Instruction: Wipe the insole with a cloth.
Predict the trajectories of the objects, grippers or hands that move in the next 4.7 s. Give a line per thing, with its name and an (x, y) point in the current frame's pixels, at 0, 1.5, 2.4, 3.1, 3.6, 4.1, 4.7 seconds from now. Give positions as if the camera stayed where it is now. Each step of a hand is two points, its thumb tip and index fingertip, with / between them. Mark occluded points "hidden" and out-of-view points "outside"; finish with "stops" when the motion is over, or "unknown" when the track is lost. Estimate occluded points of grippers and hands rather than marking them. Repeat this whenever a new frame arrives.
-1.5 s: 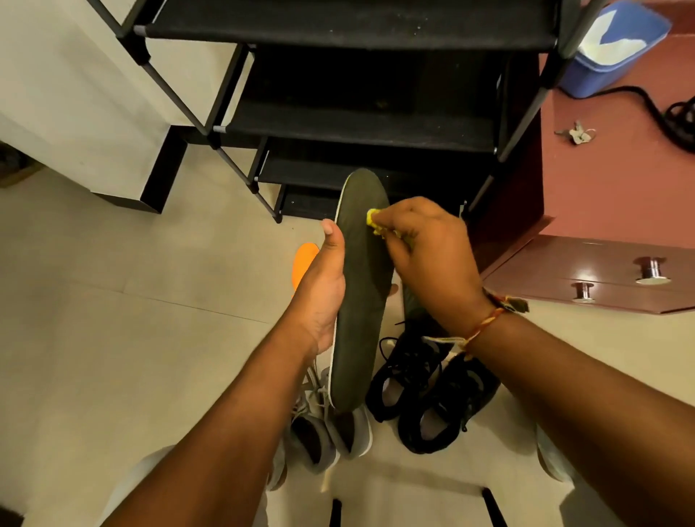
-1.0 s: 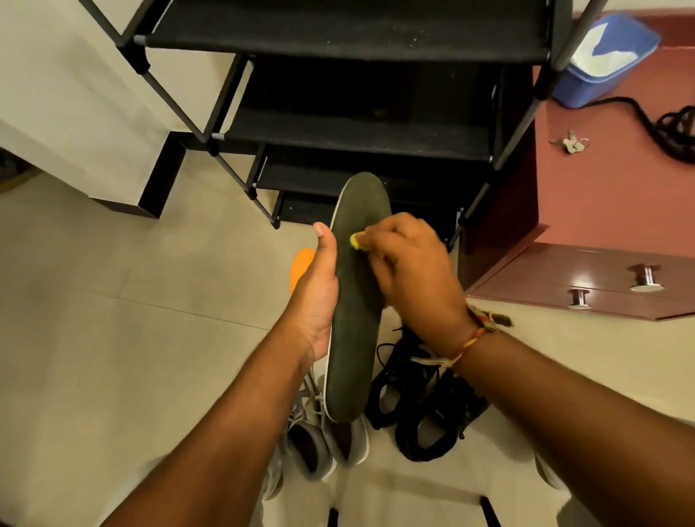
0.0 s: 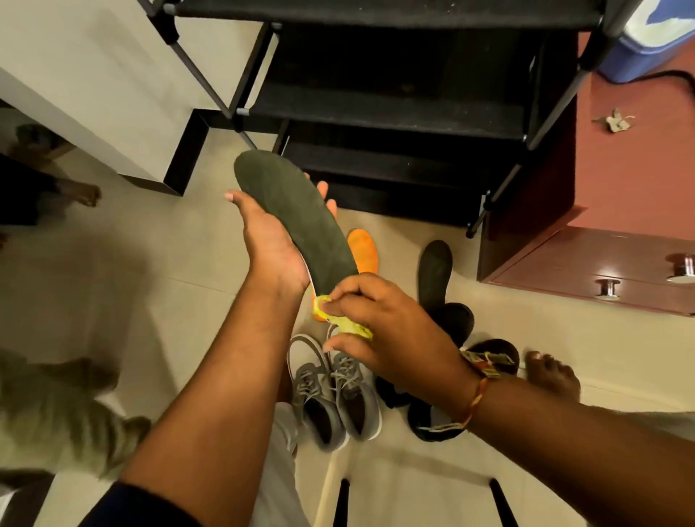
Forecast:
dark green insole: (304, 226) (416, 181) (413, 185) (402, 175) (394, 183) (400, 183) (374, 195)
small yellow cloth: (335, 316) (425, 195) (445, 186) (417, 208) (412, 205) (398, 215) (373, 244)
left hand: (229, 189)/(300, 178) (392, 218)/(439, 228) (373, 212)/(427, 229) (392, 227)/(411, 214) (390, 228)/(417, 204) (385, 227)/(420, 225) (344, 205)/(411, 218)
right hand: (327, 341)/(324, 307) (434, 198)/(426, 195) (463, 170)/(442, 164) (413, 216)/(420, 182) (406, 224)/(398, 209) (407, 224)/(397, 200) (385, 261)/(373, 250)

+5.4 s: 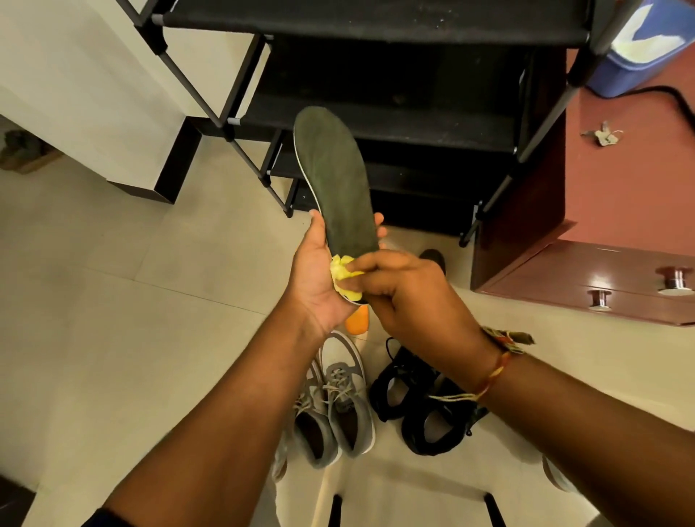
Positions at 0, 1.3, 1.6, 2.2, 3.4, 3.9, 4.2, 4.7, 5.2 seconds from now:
dark green insole: (341, 201) (390, 200) (370, 206) (392, 226) (374, 247) (391, 269) (400, 267) (401, 291) (394, 297)
small yellow cloth: (345, 276) (402, 219) (359, 260) (411, 221) (355, 255) (390, 218) (416, 200) (411, 211) (386, 226)
left hand: (319, 208)/(382, 224) (362, 230)/(416, 234) (355, 221)/(401, 228) (394, 240)/(410, 230) (324, 217)/(412, 238) (348, 221)/(418, 234) (356, 219)/(430, 239) (364, 235)/(413, 231) (354, 223)/(418, 238)
right hand: (362, 292)/(343, 284) (415, 229)/(401, 223) (377, 271)/(360, 266) (419, 226)/(406, 193) (377, 274)/(359, 264) (401, 233)/(386, 224) (430, 214)/(418, 204) (418, 220)/(412, 203) (401, 241)/(391, 228)

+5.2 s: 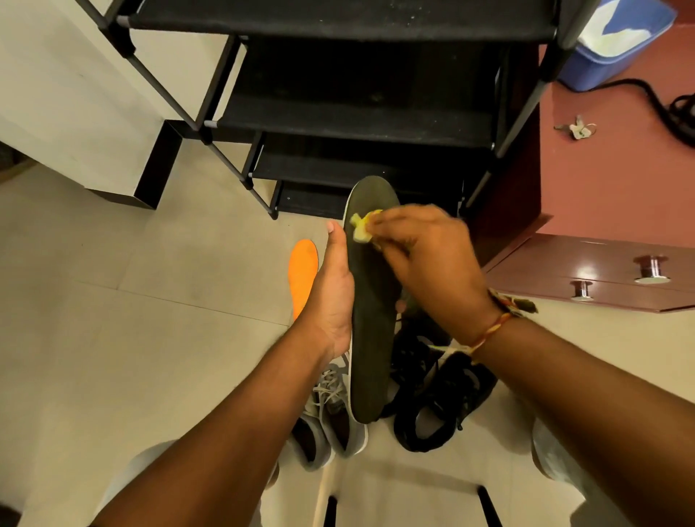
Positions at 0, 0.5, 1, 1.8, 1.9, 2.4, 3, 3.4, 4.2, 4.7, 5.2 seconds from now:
dark green insole: (374, 297) (379, 296) (382, 292) (351, 301) (357, 295) (380, 294) (355, 276) (367, 289) (284, 239) (278, 238) (330, 265)
small yellow cloth: (363, 226) (400, 201) (401, 194) (332, 244) (343, 239) (406, 199) (368, 223) (357, 227) (307, 309) (329, 289) (333, 250)
left hand: (331, 224)/(396, 236) (356, 228)/(414, 250) (377, 233)/(414, 258) (314, 211)/(371, 234) (323, 216)/(378, 234) (364, 226)/(414, 251) (326, 207)/(380, 223) (335, 211)/(398, 226) (213, 193)/(294, 189) (199, 205)/(274, 185) (266, 205)/(346, 211)
right hand: (378, 240)/(368, 227) (406, 201)/(402, 186) (412, 195)/(407, 182) (337, 267)/(329, 255) (351, 254)/(342, 246) (416, 195)/(410, 187) (378, 238)/(368, 226) (369, 227)/(358, 210) (317, 318)/(305, 312) (339, 292)/(333, 279) (347, 265)/(336, 248)

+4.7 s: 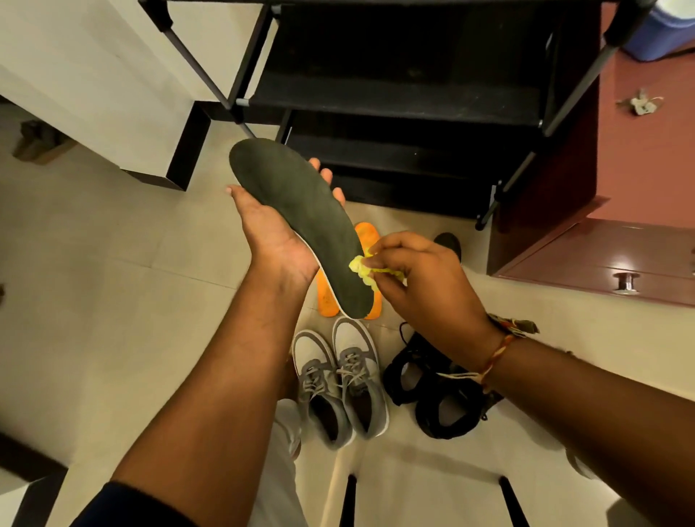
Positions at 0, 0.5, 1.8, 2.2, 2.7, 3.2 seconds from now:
dark green insole: (312, 217) (363, 245) (414, 276) (409, 272) (411, 274) (400, 262)
small yellow cloth: (364, 269) (370, 229) (436, 177) (408, 197) (415, 189) (403, 206)
left hand: (236, 181)/(308, 162) (302, 182)/(381, 190) (383, 197)/(438, 214) (382, 195)/(435, 209) (398, 197)/(443, 212) (366, 190)/(416, 198)
right hand: (373, 273)/(367, 259) (383, 245)/(373, 228) (424, 186)/(426, 161) (420, 195)/(406, 175) (423, 186)/(412, 170) (408, 206)/(399, 193)

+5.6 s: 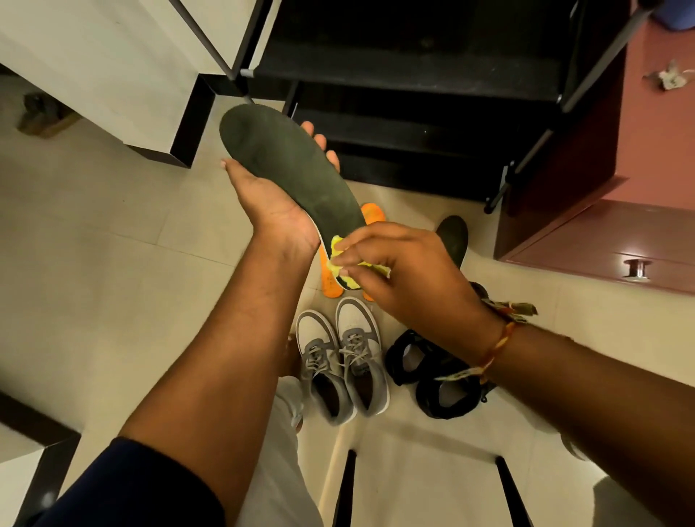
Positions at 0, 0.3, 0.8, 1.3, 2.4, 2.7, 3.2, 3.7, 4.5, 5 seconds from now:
dark green insole: (304, 187) (334, 193) (367, 203) (405, 239) (405, 248) (389, 246) (423, 260) (407, 251) (410, 246) (412, 244)
streaked dark green insole: (452, 239) (452, 239) (452, 239) (452, 239) (452, 239) (452, 239) (452, 239) (452, 239) (440, 233) (459, 201)
small yellow cloth: (345, 263) (359, 236) (386, 213) (395, 193) (451, 203) (425, 264) (441, 283) (451, 275) (461, 267) (474, 243)
left hand: (227, 158)/(299, 135) (264, 155)/(337, 141) (311, 154)/(383, 155) (366, 158)/(415, 175) (371, 173)/(417, 198) (376, 203)/(376, 202) (405, 270)/(407, 266) (391, 274)/(392, 259) (401, 275)/(396, 264) (409, 273)/(400, 262)
right hand: (346, 264)/(339, 259) (363, 241)/(356, 234) (389, 211)/(383, 204) (401, 193)/(392, 181) (460, 193)/(452, 183) (414, 239)/(411, 262) (428, 256)/(429, 270) (461, 265)/(461, 265) (448, 270)/(466, 269) (458, 239)/(466, 242)

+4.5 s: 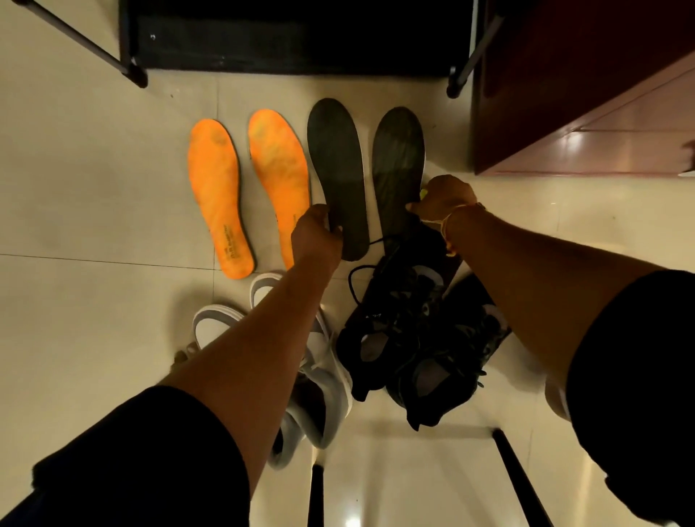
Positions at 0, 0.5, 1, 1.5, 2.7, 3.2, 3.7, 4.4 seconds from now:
small yellow cloth: (424, 195) (450, 156) hidden hidden hidden hidden hidden hidden
right hand: (405, 203)/(430, 196) (420, 154)/(436, 156) unknown

